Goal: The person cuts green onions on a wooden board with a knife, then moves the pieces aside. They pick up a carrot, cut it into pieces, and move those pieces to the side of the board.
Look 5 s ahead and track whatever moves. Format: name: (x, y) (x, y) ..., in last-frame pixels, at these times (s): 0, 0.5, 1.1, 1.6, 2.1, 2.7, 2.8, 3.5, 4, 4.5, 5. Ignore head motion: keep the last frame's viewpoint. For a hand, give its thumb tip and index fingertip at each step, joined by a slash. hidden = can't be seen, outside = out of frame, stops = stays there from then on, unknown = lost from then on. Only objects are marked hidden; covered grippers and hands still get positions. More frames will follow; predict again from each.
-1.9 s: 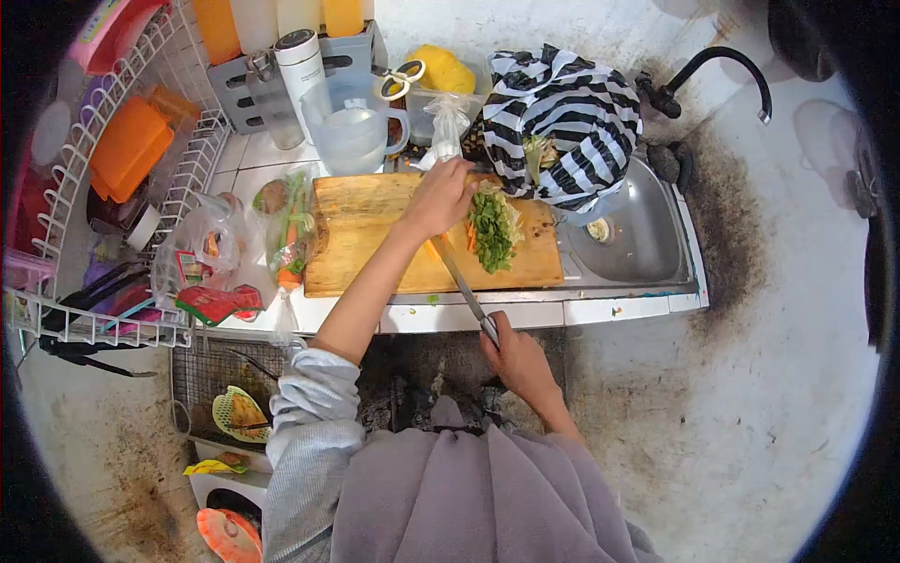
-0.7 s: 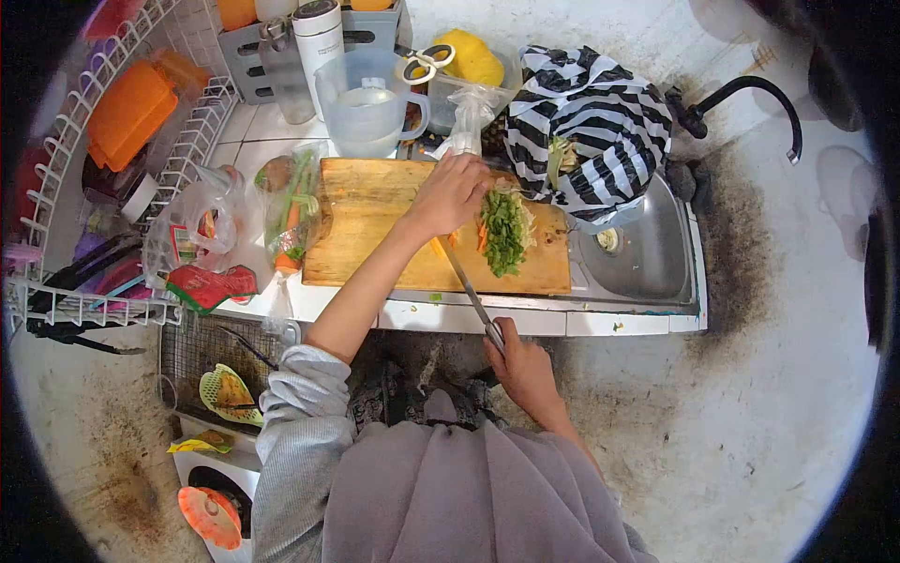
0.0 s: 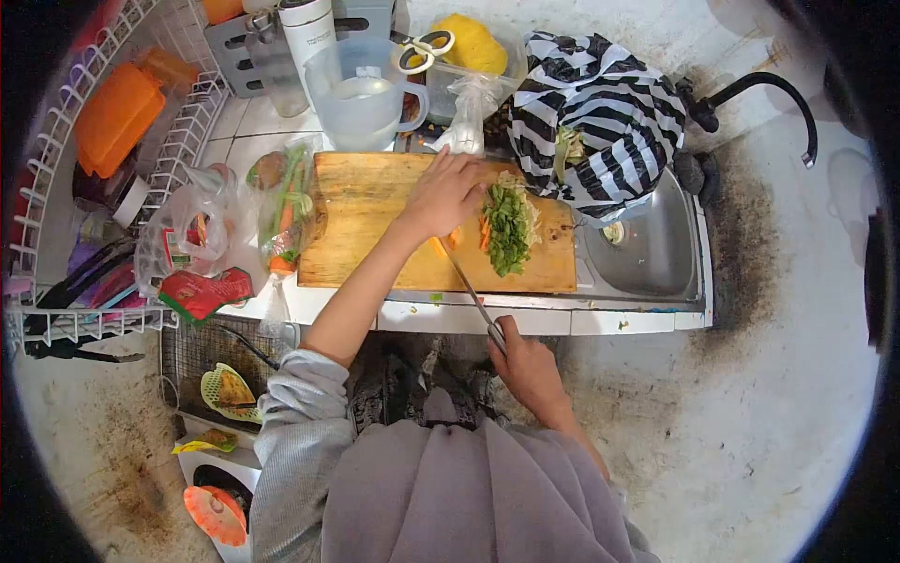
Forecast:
steel kitchen knife: (471, 291) (474, 290) (469, 294) (476, 294) (474, 291) (465, 278) (469, 276) (504, 260) (458, 291) (502, 280) (484, 287)
orange carrot piece: (443, 242) (443, 242) (443, 242) (443, 242) (443, 242) (425, 241) (425, 241) (447, 257) (414, 248) hidden hidden
left hand: (480, 188)/(483, 173) (480, 177)/(485, 164) (472, 182)/(473, 171) (480, 176)/(481, 167) (486, 178)/(491, 165) (433, 254)/(421, 231) (432, 255)/(422, 235) (453, 271)/(451, 261) (394, 219)/(396, 206) (449, 266)/(454, 264) (499, 187)/(505, 183)
right hand: (491, 346)/(502, 328) (491, 344)/(504, 322) (488, 346)/(499, 326) (491, 344)/(504, 322) (493, 344)/(505, 326) (491, 351)/(502, 335) (490, 350)/(503, 334) (501, 332)/(511, 317) (479, 357)/(487, 338) (511, 349)/(520, 338) (501, 341)/(514, 324)

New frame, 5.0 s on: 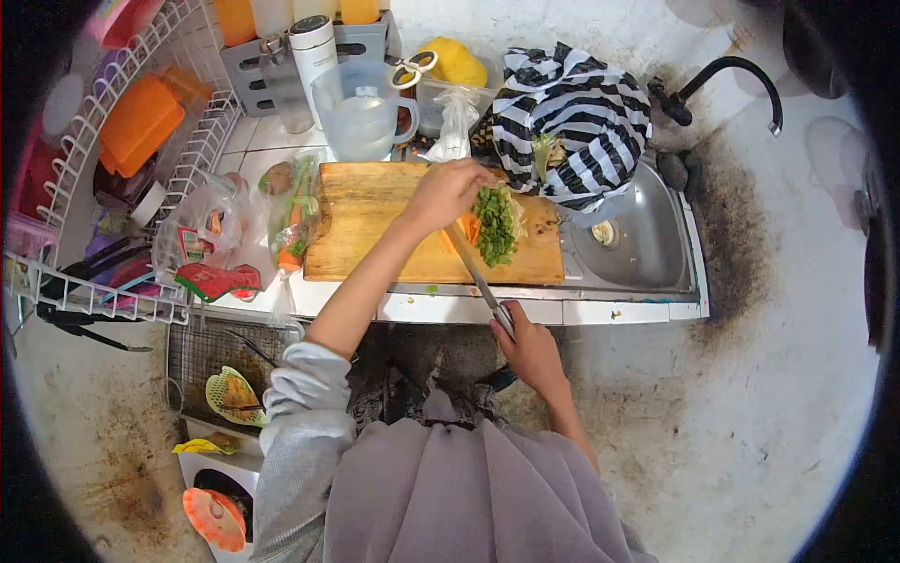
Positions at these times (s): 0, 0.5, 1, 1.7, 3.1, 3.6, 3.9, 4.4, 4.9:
left hand: (482, 182)/(487, 179) (485, 185)/(486, 181) (480, 189)/(484, 186) (477, 191)/(480, 183) (456, 186)/(457, 184) (453, 190)/(453, 185) (452, 194)/(450, 190) (464, 178)/(464, 173) (456, 193)/(454, 189)
right hand: (493, 324)/(505, 309) (493, 325)/(504, 311) (492, 328)/(503, 314) (491, 327)/(503, 310) (512, 304)/(518, 283) stops

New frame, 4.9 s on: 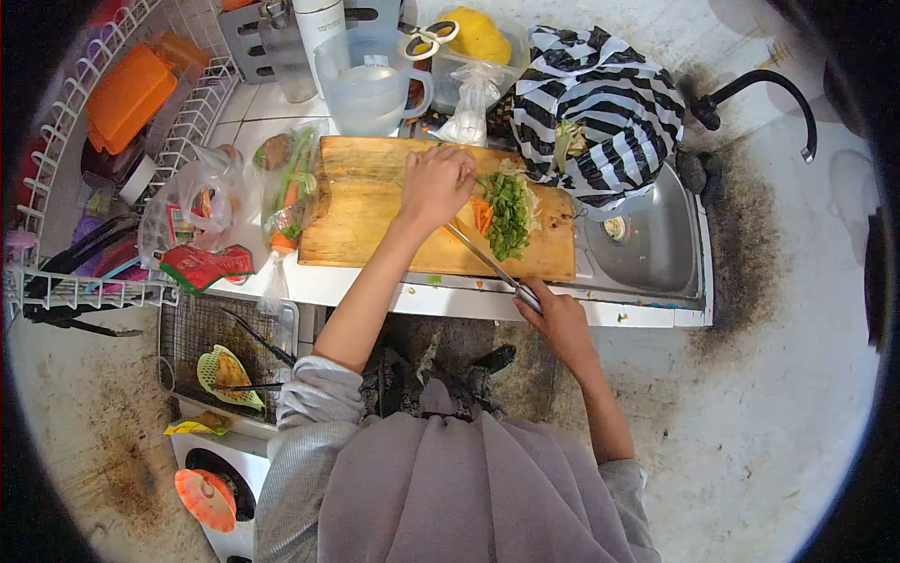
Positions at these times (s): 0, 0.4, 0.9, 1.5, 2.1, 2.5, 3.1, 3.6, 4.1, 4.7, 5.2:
steel kitchen knife: (488, 262) (487, 260) (483, 247) (496, 248) (472, 255) (477, 264) (462, 270) (453, 270) (453, 269) (455, 268) (461, 244)
orange carrot piece: hidden hidden hidden (417, 225) (462, 221) stops
left hand: (469, 178)/(467, 173) (468, 178)/(466, 172) (437, 155)/(429, 147) (408, 238)/(409, 197) (436, 190)/(427, 166) (501, 161)/(506, 153) (505, 179)/(509, 173) (501, 184)/(515, 171) (504, 180)/(519, 169) (503, 182)/(514, 173) (456, 180)/(459, 158)
right hand: (516, 302)/(525, 282) (516, 303)/(525, 284) (514, 310)/(523, 290) (513, 312)/(525, 300) (490, 333)/(501, 311) (489, 329)/(504, 306) (459, 334)/(477, 312) (443, 334)/(467, 313) (445, 337)/(468, 316) (446, 338)/(468, 315) (465, 324)/(474, 301)

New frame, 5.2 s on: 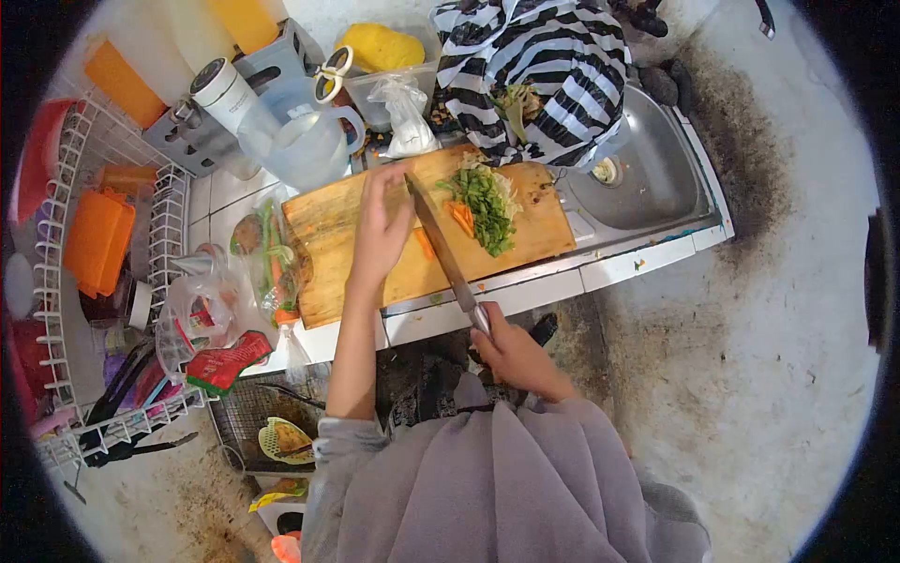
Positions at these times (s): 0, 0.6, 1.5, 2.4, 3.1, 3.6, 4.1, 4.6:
steel kitchen knife: (446, 258) (491, 267) (476, 277) (473, 283) (469, 284) (471, 284) (469, 287) (459, 286)
left hand: (413, 200)/(408, 177) (434, 253)/(416, 224) (466, 180)/(466, 171) (474, 174)/(475, 163) (470, 175)/(473, 167) (470, 182)/(470, 172) (469, 178)/(466, 170) (457, 187)/(459, 182)
right hand: (476, 334)/(478, 307) (514, 343)/(512, 323) (508, 331)/(513, 305) (494, 336)/(502, 309) (492, 337)/(500, 311) (492, 339)/(500, 310) (492, 339)/(500, 312) (482, 346)/(487, 321)

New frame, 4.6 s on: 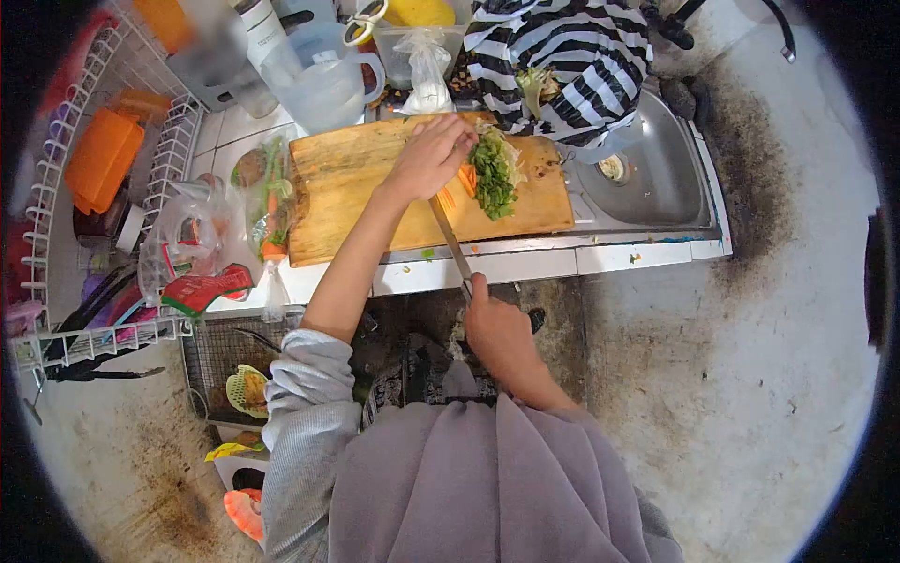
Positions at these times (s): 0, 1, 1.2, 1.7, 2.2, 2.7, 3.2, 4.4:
steel kitchen knife: (453, 243) (481, 213) (483, 214) (468, 236) (450, 242) (453, 237) (455, 234) (459, 220)
left hand: (467, 145)/(469, 142) (430, 210)/(416, 179) (435, 212)/(418, 183) (424, 225)/(407, 192) (428, 223)/(407, 200) (428, 221)/(414, 192) stops
right hand: (467, 308)/(476, 283) (503, 284)/(515, 261) (505, 288)/(517, 264) (495, 316)/(508, 289) (478, 317)/(490, 288) (478, 312)/(492, 285) (478, 306)/(488, 287) (479, 293)/(490, 278)

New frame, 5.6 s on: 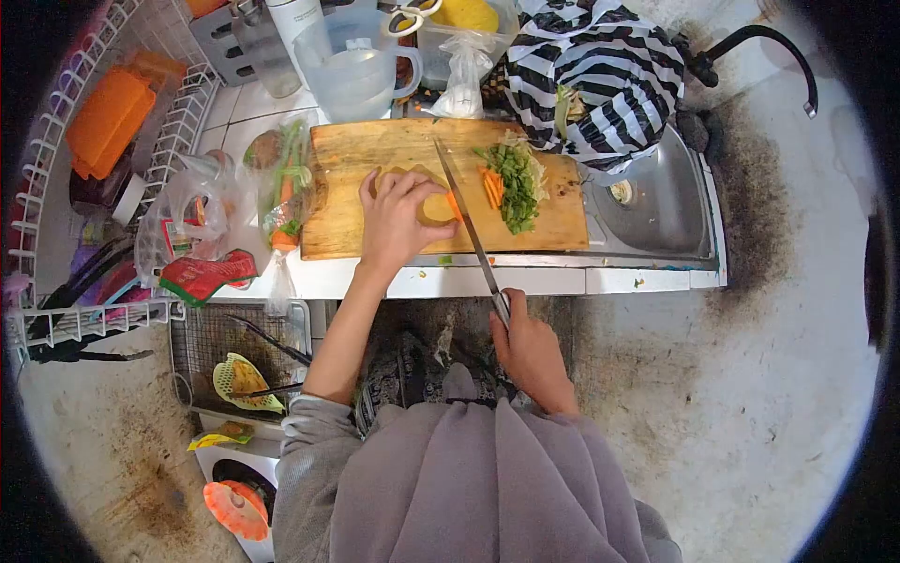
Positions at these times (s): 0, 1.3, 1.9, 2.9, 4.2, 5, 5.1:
left hand: (450, 226)/(440, 195) (513, 130)/(512, 126) (518, 137)/(508, 140) (503, 107)/(504, 127) (510, 141)/(508, 137) (501, 143)/(502, 137) (499, 143)/(499, 136)

